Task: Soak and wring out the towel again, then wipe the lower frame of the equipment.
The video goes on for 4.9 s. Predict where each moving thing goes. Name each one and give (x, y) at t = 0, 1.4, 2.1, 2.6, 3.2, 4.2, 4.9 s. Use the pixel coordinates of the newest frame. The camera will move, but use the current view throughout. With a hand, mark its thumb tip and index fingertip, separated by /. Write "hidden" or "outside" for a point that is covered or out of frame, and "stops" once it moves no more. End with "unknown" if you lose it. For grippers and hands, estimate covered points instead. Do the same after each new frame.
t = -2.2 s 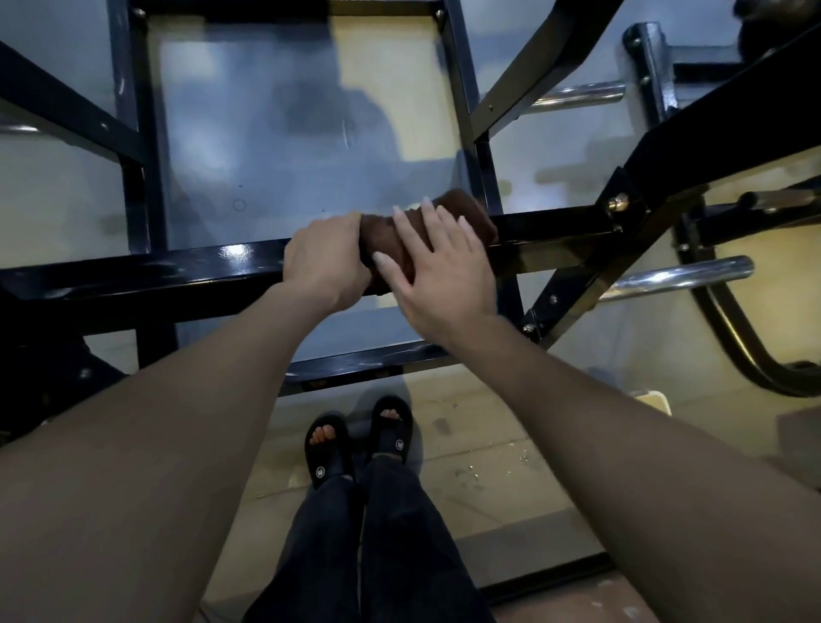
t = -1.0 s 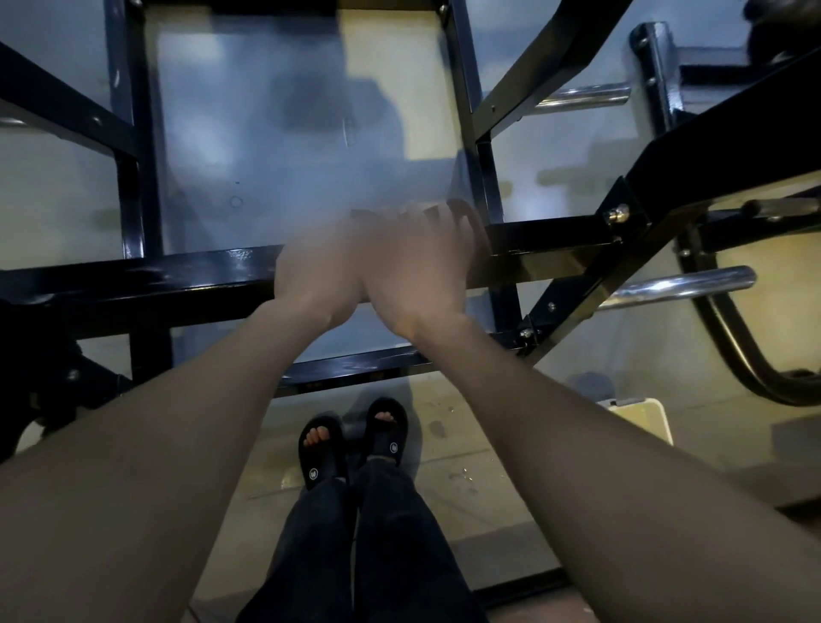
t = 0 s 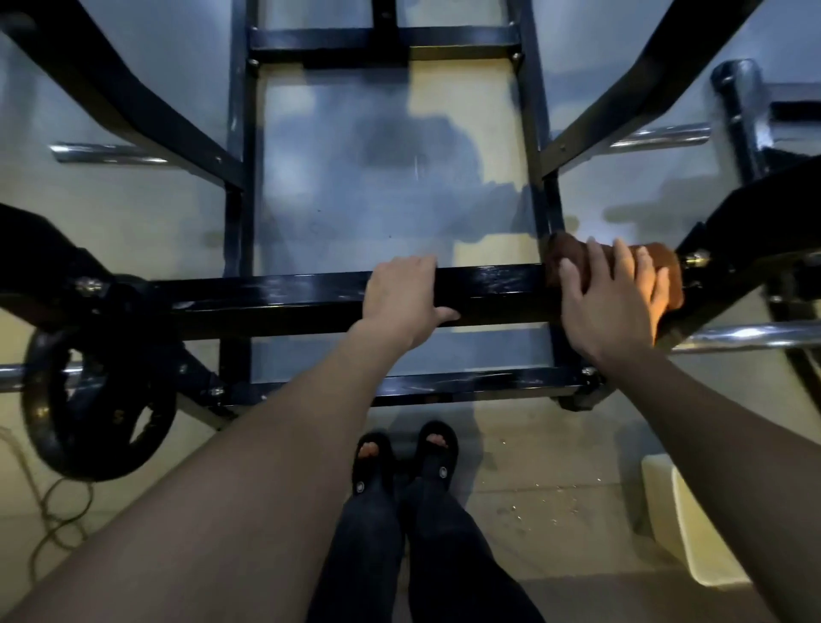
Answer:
brown towel: (613, 270) (441, 288) (408, 290) (387, 289) (359, 293) (163, 302) (235, 302)
left hand: (459, 308)/(426, 277) (300, 321)/(260, 284) (296, 321)/(260, 294) (229, 328)/(195, 253) (218, 329)/(177, 284) (49, 272)/(30, 277) (53, 275)/(28, 278)
right hand: (567, 263)/(589, 246) (378, 296)/(404, 252) (347, 285)/(367, 256) (336, 296)/(356, 263) (299, 305)/(324, 266) (146, 323)/(151, 271) (209, 322)/(212, 273)

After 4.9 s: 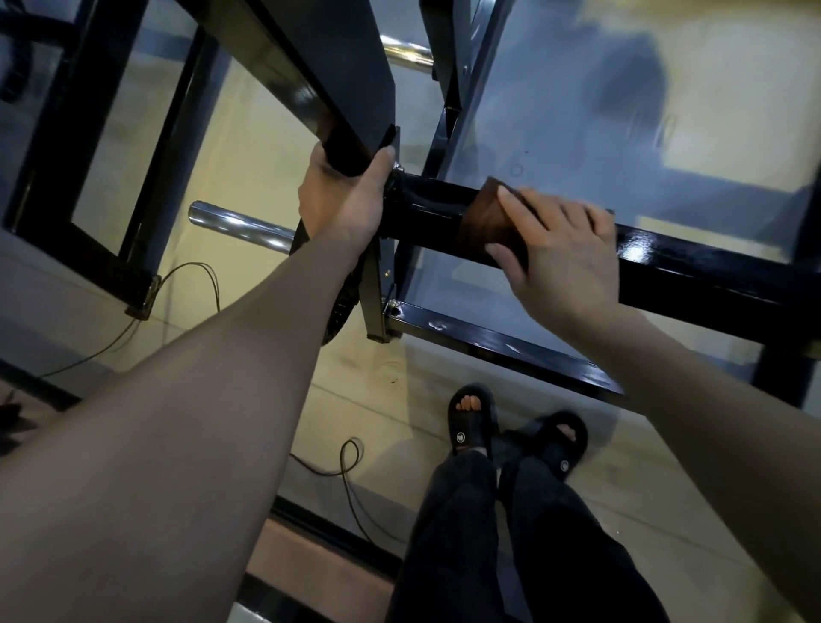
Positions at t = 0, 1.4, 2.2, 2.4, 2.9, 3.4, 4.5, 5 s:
brown towel: (526, 229) (517, 217) (584, 238) (541, 230) (744, 370) (701, 400) (643, 405) (644, 420)
left hand: (391, 148)/(358, 145) (390, 149)/(362, 150) (440, 231)/(444, 248) (459, 253)/(471, 269) (606, 311)/(620, 322) (721, 351)/(689, 354) (652, 365)/(663, 394) (637, 395)/(647, 400)
right hand: (495, 241)/(512, 189) (462, 228)/(485, 173) (542, 245)/(563, 193) (522, 243)/(531, 191) (756, 354)/(723, 346) (740, 372)/(678, 359) (666, 471)/(651, 425) (735, 432)/(672, 426)

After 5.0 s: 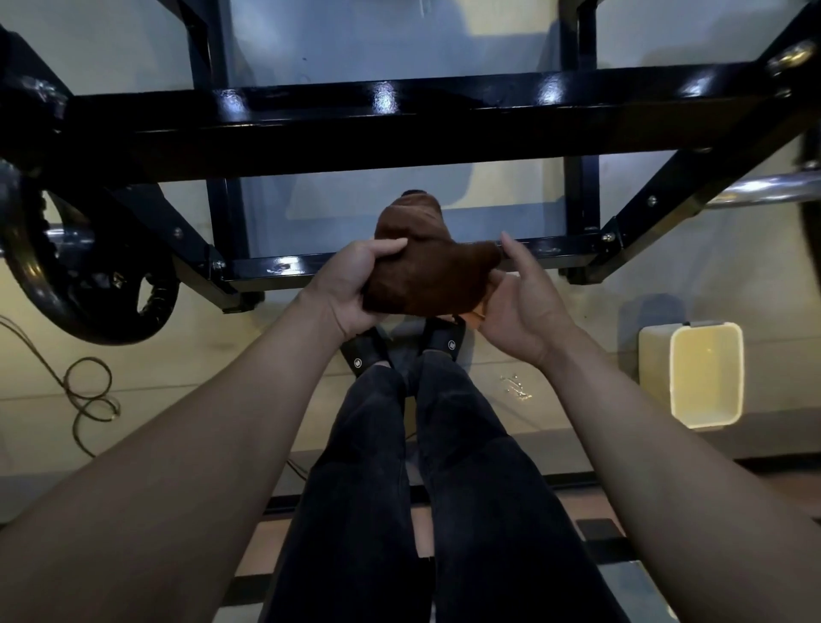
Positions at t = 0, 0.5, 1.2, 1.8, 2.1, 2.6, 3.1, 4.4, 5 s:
brown towel: (427, 266) (446, 254) (444, 248) (478, 69) (475, 88) (544, 88) (680, 85) (624, 78) (648, 82)
left hand: (408, 245)/(425, 248) (392, 257)/(406, 235) (403, 246)/(407, 227) (428, 95)/(419, 19) (429, 95)/(410, 39) (422, 146)/(395, 82) (437, 151)/(402, 79) (485, 130)/(463, 90) (486, 132)/(463, 92)
right hand: (488, 242)/(455, 262) (495, 263)/(479, 238) (497, 229)/(489, 198) (528, 89)/(520, 36) (436, 45)/(428, 59) (445, 62)/(478, 43) (602, 66)/(618, 49) (557, 75)/(574, 46) (572, 76)/(593, 42)

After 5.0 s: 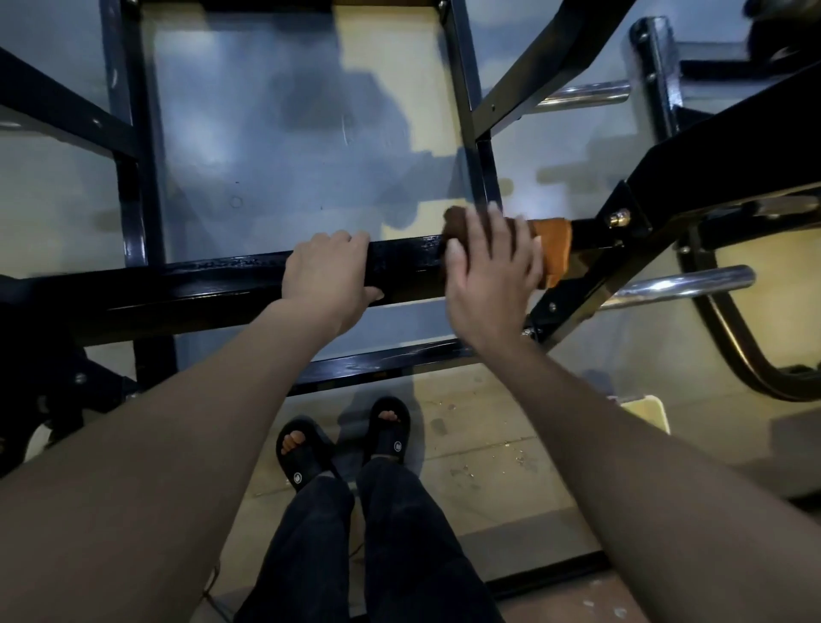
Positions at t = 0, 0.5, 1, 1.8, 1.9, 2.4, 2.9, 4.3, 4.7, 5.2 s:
brown towel: (507, 247) (437, 246) (291, 265) (35, 286) (36, 287) (268, 271) (473, 254) (517, 249) (476, 398) (471, 400)
left hand: (380, 286)/(355, 253) (275, 310)/(237, 267) (127, 347)/(56, 283) outside outside (126, 319)/(88, 304) (345, 302)/(316, 251) (434, 369)/(443, 374) (455, 369)/(461, 372) (486, 384)/(487, 379)
right hand: (443, 245)/(460, 213) (389, 278)/(407, 222) (256, 301)/(255, 232) outside outside (251, 313)/(240, 241) (418, 288)/(435, 221) (513, 269)/(523, 243) (493, 386)/(491, 383) (492, 390)/(480, 387)

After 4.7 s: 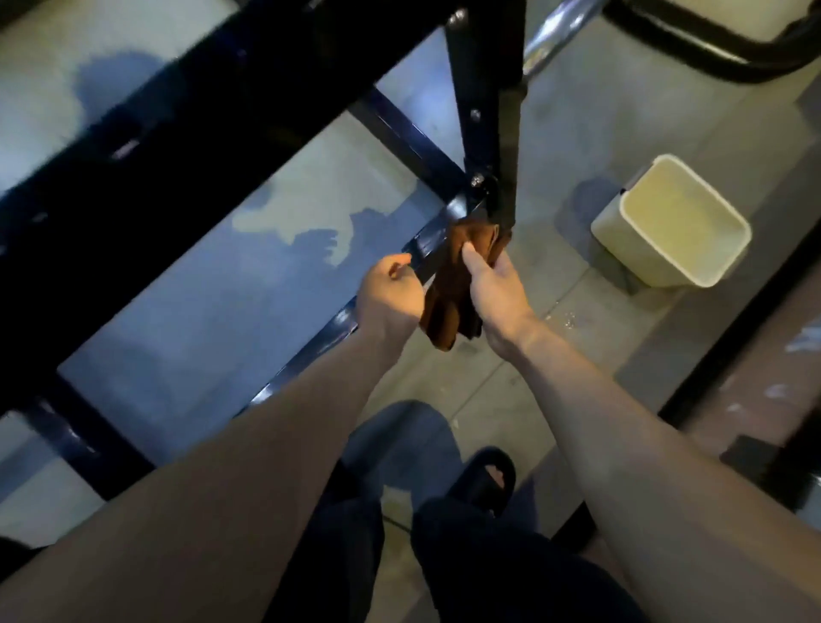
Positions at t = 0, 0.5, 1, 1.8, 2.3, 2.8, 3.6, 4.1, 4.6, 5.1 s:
brown towel: (459, 280) (470, 294) (461, 222) (423, 221) (428, 219) (426, 218) (432, 225) (422, 221) (423, 240) (474, 214)
left hand: (411, 264)/(424, 265) (473, 266)/(472, 261) (465, 202)/(455, 193) (417, 188)/(421, 185) (390, 189)/(400, 187) (407, 193)/(416, 191) (403, 202)/(399, 188) (417, 207)/(422, 201) (413, 205)/(414, 202) (428, 285)/(407, 268)
right hand: (467, 251)/(466, 251) (483, 266)/(469, 273) (485, 222)/(471, 212) (428, 196)/(439, 177) (457, 189)/(441, 197) (443, 203)/(441, 193) (432, 214)/(425, 215) (417, 215)/(417, 217) (415, 221)/(408, 231) (473, 222)/(485, 205)

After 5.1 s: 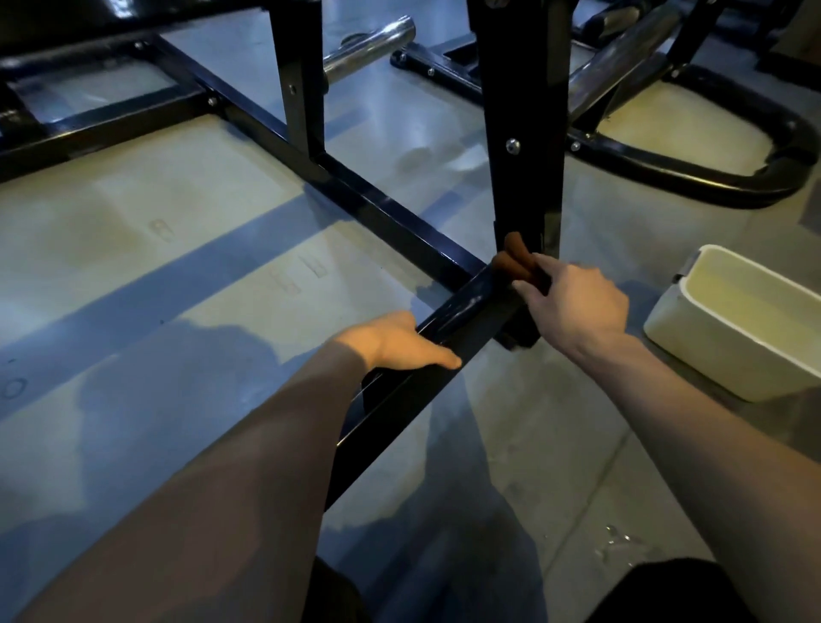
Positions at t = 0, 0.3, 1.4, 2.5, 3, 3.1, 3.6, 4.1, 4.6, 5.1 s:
brown towel: (520, 267) (447, 315) (490, 273) (421, 334) (427, 317) (468, 281) (485, 273) (486, 284) (474, 306) (430, 336)
left hand: (466, 359)/(429, 347) (439, 380)/(412, 362) (429, 378)/(393, 372) (427, 378)/(392, 363) (417, 389)/(389, 364) (420, 389)/(385, 367) stops
right hand: (520, 274)/(532, 258) (461, 332)/(453, 280) (494, 289)/(481, 258) (431, 347)/(409, 309) (430, 333)/(412, 301) (474, 298)/(457, 274) (488, 287)/(473, 258) (488, 302)/(479, 269) (480, 328)/(473, 289) (444, 355)/(424, 314)

